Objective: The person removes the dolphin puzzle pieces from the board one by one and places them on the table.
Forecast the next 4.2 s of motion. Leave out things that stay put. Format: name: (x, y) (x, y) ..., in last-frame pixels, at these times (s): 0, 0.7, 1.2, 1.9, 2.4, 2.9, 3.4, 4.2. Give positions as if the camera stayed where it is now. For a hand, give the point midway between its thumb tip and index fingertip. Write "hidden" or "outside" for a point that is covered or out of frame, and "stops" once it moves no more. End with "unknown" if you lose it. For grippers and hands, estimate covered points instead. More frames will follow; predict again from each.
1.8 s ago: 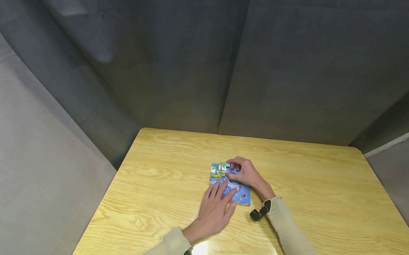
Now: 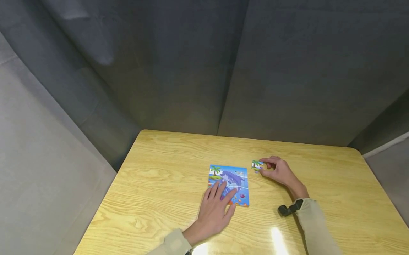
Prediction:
right hand: (264, 165) (266, 163) (265, 163) (266, 162) (267, 161) (259, 161) (243, 168) (234, 171)

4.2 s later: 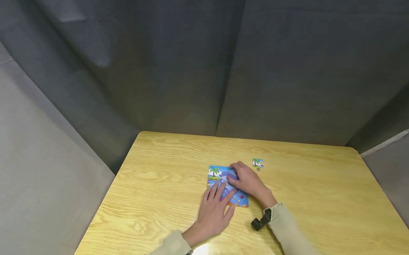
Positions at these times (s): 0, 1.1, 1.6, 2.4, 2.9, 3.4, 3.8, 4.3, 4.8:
dolphin head puzzle piece: (227, 174) (226, 173) (226, 173) (226, 172) (227, 173) (228, 173) (229, 173) (241, 170) (250, 168)
right hand: (233, 172) (232, 172) (232, 172) (233, 173) (233, 174) (235, 173) (236, 172) (247, 170) (256, 168)

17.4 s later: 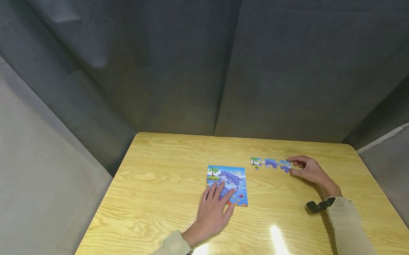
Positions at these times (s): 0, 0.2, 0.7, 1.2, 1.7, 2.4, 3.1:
right hand: (292, 165) (292, 165) (293, 163) (284, 164) (255, 175) (228, 177) (225, 181)

